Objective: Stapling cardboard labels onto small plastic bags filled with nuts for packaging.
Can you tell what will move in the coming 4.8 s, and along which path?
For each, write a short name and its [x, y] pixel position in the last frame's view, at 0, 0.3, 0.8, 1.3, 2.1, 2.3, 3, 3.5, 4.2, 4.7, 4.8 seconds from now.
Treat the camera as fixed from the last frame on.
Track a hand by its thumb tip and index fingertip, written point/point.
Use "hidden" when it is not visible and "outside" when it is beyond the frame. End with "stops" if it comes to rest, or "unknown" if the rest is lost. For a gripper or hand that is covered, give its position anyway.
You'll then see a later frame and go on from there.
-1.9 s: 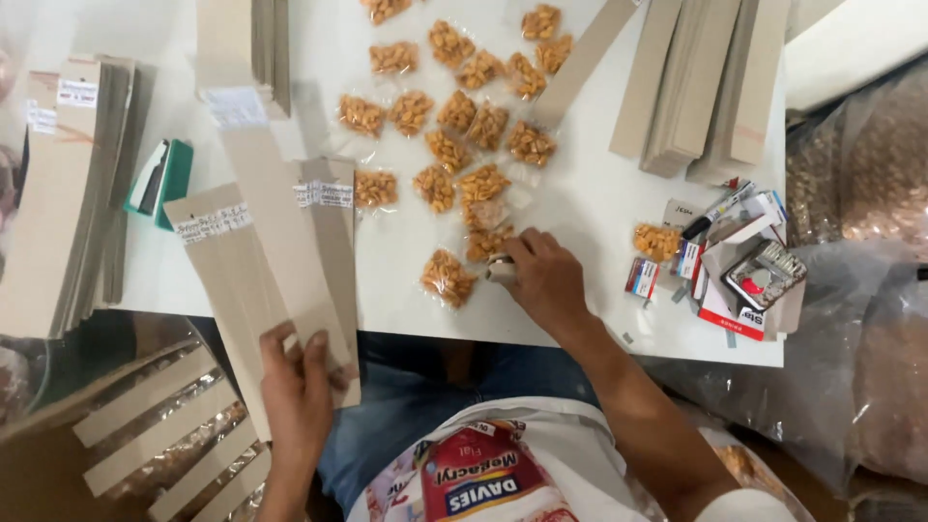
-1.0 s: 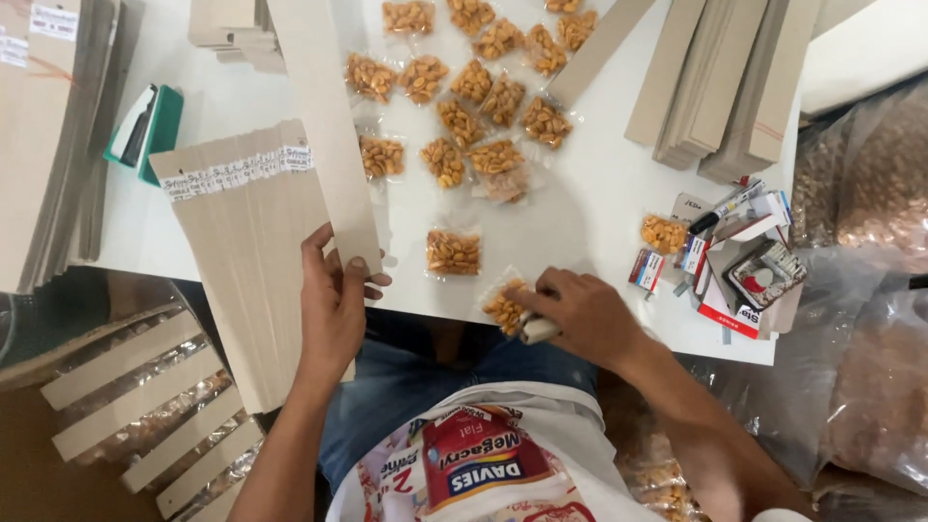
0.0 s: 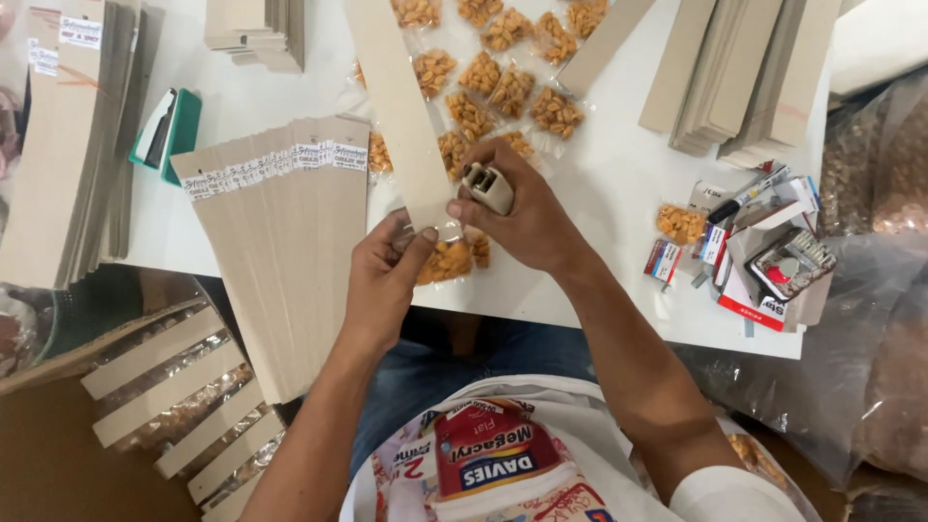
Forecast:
labeled cardboard strip: [396, 94] [391, 100] [373, 87] [374, 80] [384, 77] [413, 87] [310, 106] [391, 103] [358, 107] [374, 133] [384, 132]
small beige stapler: [487, 187] [487, 165] [455, 161] [536, 172] [468, 139] [470, 143] [489, 209] [434, 188] [426, 149] [427, 281] [433, 291]
small bag of nuts: [444, 260] [441, 250] [435, 238] [425, 238] hidden hidden hidden hidden hidden hidden hidden
small bag of nuts: [477, 249] [477, 249] [477, 249] [477, 249] [477, 249] [477, 249] [470, 230] [422, 240] [424, 241] hidden hidden
small bag of nuts: [516, 146] [516, 146] [516, 146] [504, 149] [437, 234] [445, 250] [408, 243] hidden hidden hidden hidden
small bag of nuts: [452, 152] [452, 152] [452, 152] [452, 152] [452, 152] [452, 152] [452, 152] hidden hidden [401, 225] [408, 233]
left hand: [435, 230]/[440, 202] [435, 223]/[433, 196] [412, 230]/[382, 188] [409, 221]/[415, 207] [415, 209]/[428, 223] [435, 230]/[444, 224] [382, 213]/[388, 200] [395, 204]/[418, 210] [392, 217]/[405, 225] [382, 202]/[403, 206] [398, 205]/[408, 212]
right hand: [448, 209]/[461, 173] [440, 176]/[453, 181] [472, 105]/[428, 136] [544, 189]/[537, 157] [444, 127]/[440, 148] [455, 100]/[423, 132] [487, 219]/[498, 204] [423, 205]/[422, 169] [419, 168]/[429, 146] [402, 250]/[421, 248] [403, 256]/[424, 253]

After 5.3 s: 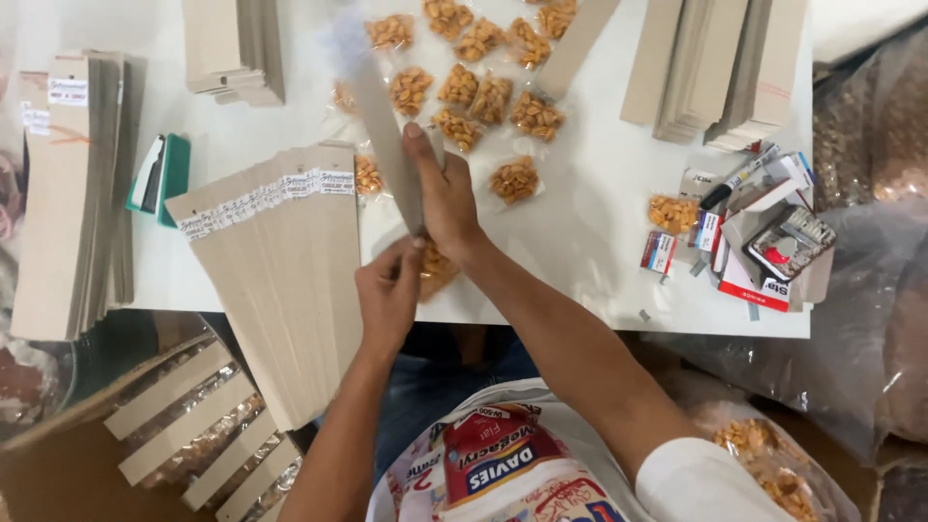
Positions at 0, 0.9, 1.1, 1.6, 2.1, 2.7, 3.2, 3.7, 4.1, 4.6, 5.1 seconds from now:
labeled cardboard strip: [384, 138] [362, 153] [367, 156] [397, 144] [432, 136] [381, 136] [404, 137] [353, 173] [359, 161] [351, 157] [371, 153]
small beige stapler: [432, 157] [532, 206] [542, 187] [459, 173] [482, 145] [452, 172] [440, 130] [453, 92] [439, 299] [474, 174] [435, 137]
small bag of nuts: [513, 181] [514, 183] [503, 210] [442, 236] [458, 241] hidden hidden hidden hidden hidden hidden
small bag of nuts: [435, 261] [426, 242] [428, 246] hidden hidden hidden hidden hidden hidden hidden hidden
small bag of nuts: [536, 116] [536, 116] [536, 116] [536, 116] [536, 116] [426, 232] [437, 247] [409, 241] hidden hidden hidden
small bag of nuts: [457, 129] [457, 129] [457, 129] [457, 129] [457, 129] [457, 129] [457, 129] [421, 182] [387, 231] [412, 219] [416, 224]
left hand: [411, 235]/[424, 251] [400, 218]/[399, 206] [403, 220]/[399, 210] [419, 215]/[438, 224] [428, 225]/[441, 217] [376, 200]/[402, 193] [414, 228]/[427, 231] [370, 210]/[367, 202] [355, 192]/[392, 196] [389, 186]/[393, 217] [384, 195]/[401, 224]
right hand: [410, 134]/[399, 168] [541, 213]/[537, 184] [508, 205]/[510, 195] [431, 188]/[452, 179] [460, 145]/[457, 144] [435, 192]/[444, 184] [401, 90]/[394, 124] [458, 99]/[465, 85] [403, 276]/[415, 270] [444, 176]/[451, 180] [396, 144]/[415, 154]

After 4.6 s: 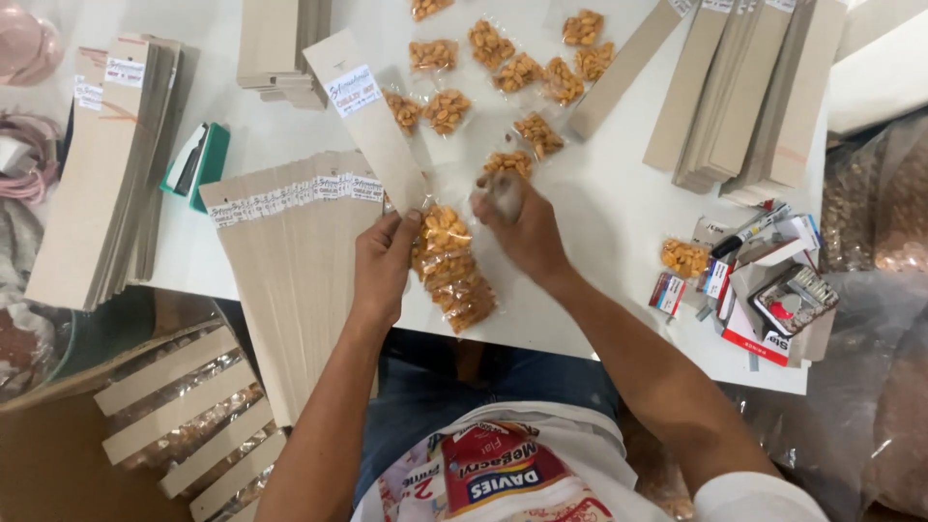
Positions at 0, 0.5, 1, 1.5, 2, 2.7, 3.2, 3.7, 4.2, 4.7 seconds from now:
labeled cardboard strip: [394, 167] [410, 164] [406, 190] [414, 172] [431, 184] [409, 182] [425, 184] [445, 173] [475, 170] [438, 197]
small beige stapler: [503, 196] [473, 156] [461, 171] [443, 281] [483, 111] [575, 131] [557, 123] [488, 95] [485, 119] [559, 76]
small bag of nuts: [470, 310] [472, 312] [494, 314] [485, 312] [485, 313] [488, 313] [492, 314] [497, 309] [504, 299] [500, 316]
small bag of nuts: [506, 167] [506, 167] [506, 167] [428, 221] [461, 219] [433, 206] [443, 203] hidden hidden hidden
small bag of nuts: [538, 135] [538, 135] [538, 135] [538, 135] [538, 135] [538, 135] [503, 153] [469, 188] [496, 203] [445, 196]
small bag of nuts: [516, 74] [516, 74] [516, 74] [516, 74] [516, 74] [516, 74] [516, 74] [516, 74] [516, 74] [491, 130]
left hand: [426, 198]/[426, 228] [416, 205]/[429, 235] [414, 220]/[430, 232] [401, 187]/[429, 195] [424, 211]/[442, 235] [397, 194]/[410, 194] [413, 181]/[410, 165] [427, 173]/[431, 204] [465, 191]/[475, 177] [413, 168]/[408, 160]
right hand: [475, 195]/[480, 199] [436, 159]/[451, 170] [465, 158]/[468, 163] [418, 244]/[429, 239] [470, 85]/[456, 135] [553, 137]/[561, 142] [518, 152]/[525, 140] [455, 100]/[457, 106] [500, 57]/[469, 113] [517, 108]/[520, 83]

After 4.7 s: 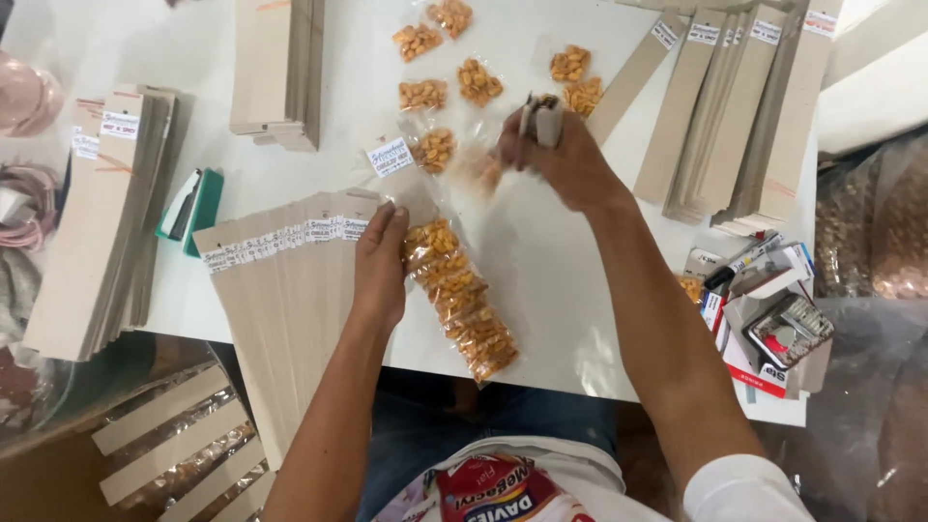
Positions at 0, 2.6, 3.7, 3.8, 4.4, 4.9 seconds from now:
small beige stapler: [544, 122] [801, 171] [506, 256] [489, 297] [508, 313] [508, 313]
left hand: [401, 213]/[398, 202] [246, 450]/[245, 424] [394, 356]/[363, 323] [411, 340]/[386, 306] [517, 290]/[516, 258] [558, 333]/[572, 302]
right hand: [503, 153]/[505, 129] [791, 176]/[784, 174] [495, 260]/[523, 236] [479, 304]/[508, 273] [563, 349]/[591, 327] [565, 349]/[593, 324]

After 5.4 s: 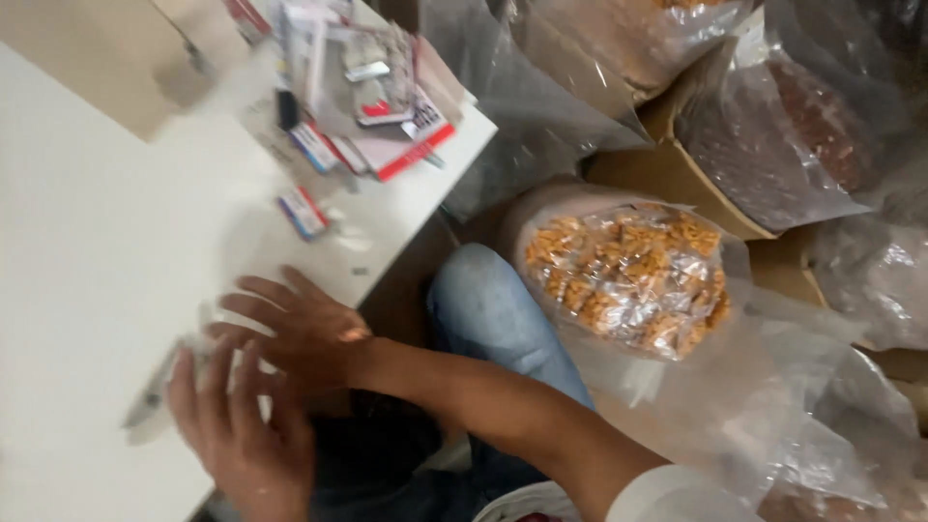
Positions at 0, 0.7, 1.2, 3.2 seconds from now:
large plastic sack of nut packets: [616, 276] [624, 237] [613, 256] outside
left hand: [275, 374]/[259, 343] [544, 238]/[522, 221] [519, 263]/[517, 273] outside
right hand: [253, 376]/[217, 327] [727, 273]/[759, 252] [725, 300]/[724, 295] outside

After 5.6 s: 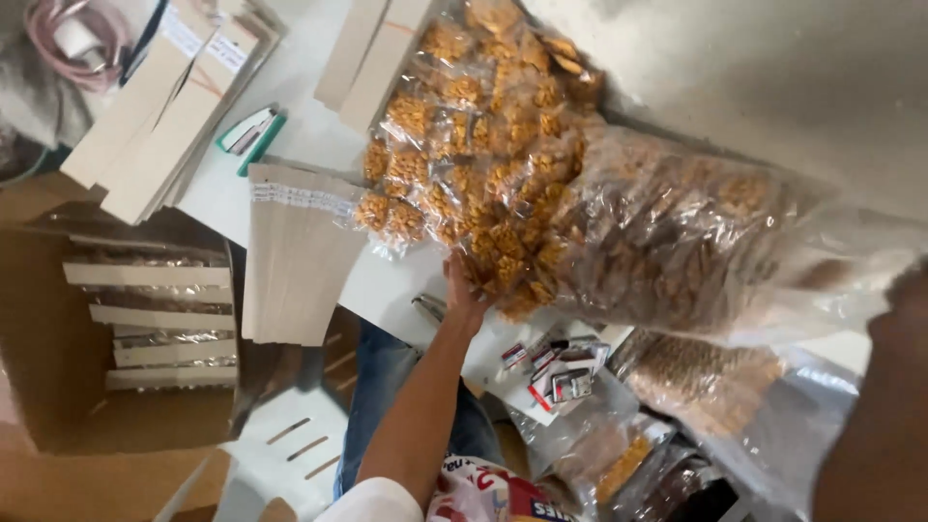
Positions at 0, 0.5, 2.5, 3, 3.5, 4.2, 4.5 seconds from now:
large plastic sack of nut packets: [696, 232] [647, 272] stops
left hand: [448, 244]/[443, 259] [461, 269]/[428, 261] [438, 334]/[448, 311] [433, 353]/[449, 336] [423, 365]/[442, 333] [414, 362]/[422, 345] [363, 360]/[367, 342]
right hand: [897, 265]/[926, 274] [527, 400]/[524, 394] unknown

